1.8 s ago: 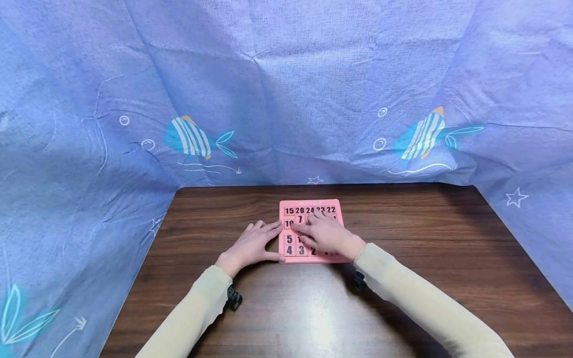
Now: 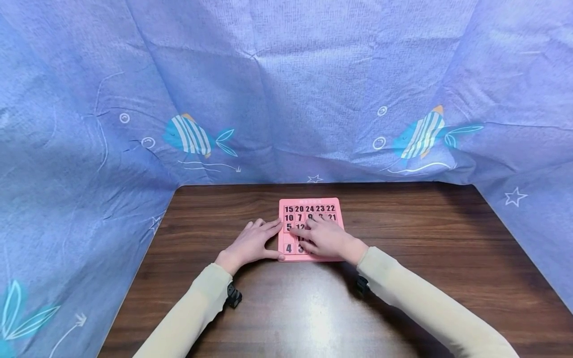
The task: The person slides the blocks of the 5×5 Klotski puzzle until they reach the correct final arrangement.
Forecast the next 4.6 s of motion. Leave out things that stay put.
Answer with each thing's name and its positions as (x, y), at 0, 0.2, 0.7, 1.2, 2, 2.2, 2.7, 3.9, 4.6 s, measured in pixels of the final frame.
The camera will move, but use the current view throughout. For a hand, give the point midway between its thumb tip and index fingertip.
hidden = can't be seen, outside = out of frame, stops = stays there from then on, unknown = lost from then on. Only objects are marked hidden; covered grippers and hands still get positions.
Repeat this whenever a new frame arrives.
pink tile 3: (301, 250) (301, 250) hidden hidden (297, 249) (292, 250) stops
right hand: (295, 239) (295, 249) (295, 256) (295, 247) (304, 259) (299, 258) (304, 258) (311, 261) (331, 263)

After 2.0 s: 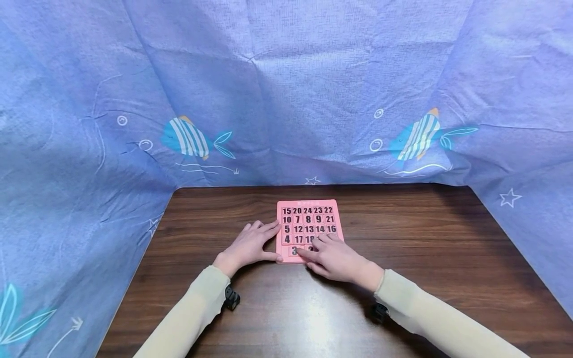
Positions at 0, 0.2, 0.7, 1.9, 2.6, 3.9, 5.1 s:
pink tile 6: hidden hidden hidden hidden (334, 250) (332, 250) (322, 250)
right hand: (302, 260) (297, 260) (302, 259) (309, 262) (329, 264) (342, 261) (337, 251)

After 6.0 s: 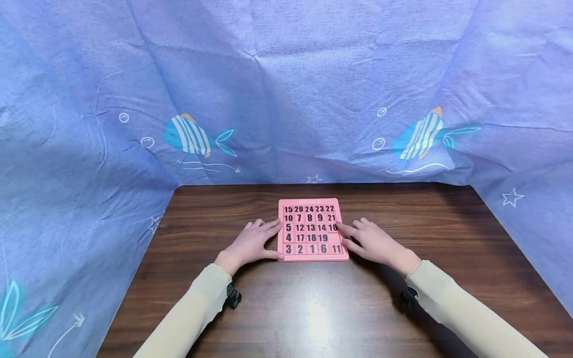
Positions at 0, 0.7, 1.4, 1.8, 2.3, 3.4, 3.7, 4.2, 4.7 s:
right hand: (340, 236) (342, 245) (337, 227) (337, 226) (339, 234) (336, 225) (336, 224) (323, 219) (333, 218)

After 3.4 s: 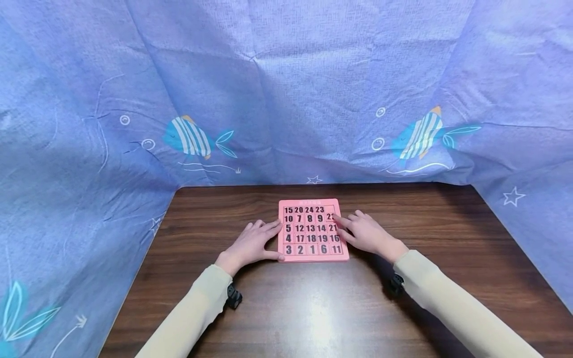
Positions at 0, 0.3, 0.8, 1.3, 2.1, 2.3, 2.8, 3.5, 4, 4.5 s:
right hand: (336, 225) (336, 224) (324, 219) (333, 218) (317, 219) (322, 218) (313, 218) (312, 218) (302, 219) (298, 219)

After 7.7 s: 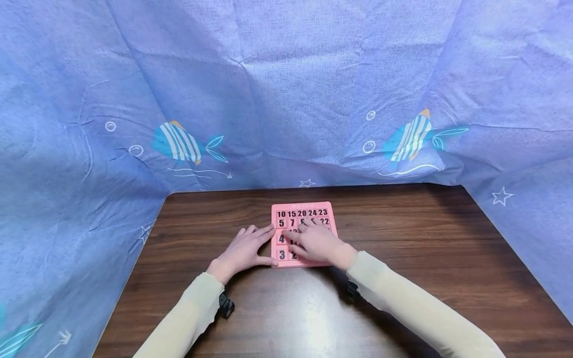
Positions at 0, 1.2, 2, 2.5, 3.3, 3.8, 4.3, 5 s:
pink tile 3: (282, 256) (282, 256) (282, 243) stops
pink tile 2: (294, 256) hidden hidden (293, 255) (283, 255) stops
right hand: (285, 242) (287, 256) (287, 256) (298, 264) (288, 270) (313, 266) (305, 267) (317, 265)

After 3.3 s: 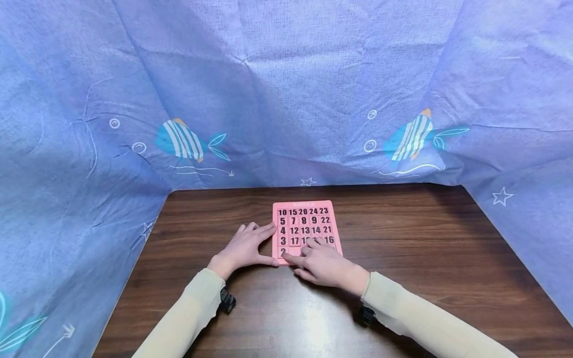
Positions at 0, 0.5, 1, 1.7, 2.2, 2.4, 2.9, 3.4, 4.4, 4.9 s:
pink tile 6: hidden (318, 251) (318, 251) (318, 251) (315, 252) (309, 252) stops
right hand: (288, 267) (314, 263) (306, 264) (318, 262) (323, 265) (318, 265) (319, 262) (341, 261) (330, 250) (333, 257)

